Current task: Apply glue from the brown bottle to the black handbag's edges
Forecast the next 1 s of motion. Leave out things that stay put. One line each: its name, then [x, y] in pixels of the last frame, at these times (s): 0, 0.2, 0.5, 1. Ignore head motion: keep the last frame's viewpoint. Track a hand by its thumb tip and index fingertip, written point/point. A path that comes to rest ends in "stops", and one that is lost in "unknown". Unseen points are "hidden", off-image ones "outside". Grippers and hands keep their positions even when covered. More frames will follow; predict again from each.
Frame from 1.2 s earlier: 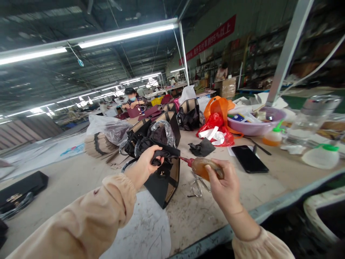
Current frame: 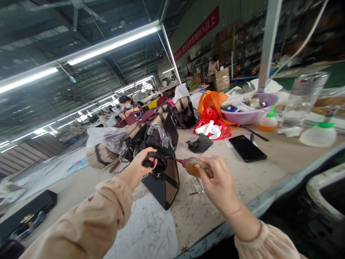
right hand: [200, 166]/[200, 161] [202, 163]/[202, 159] stops

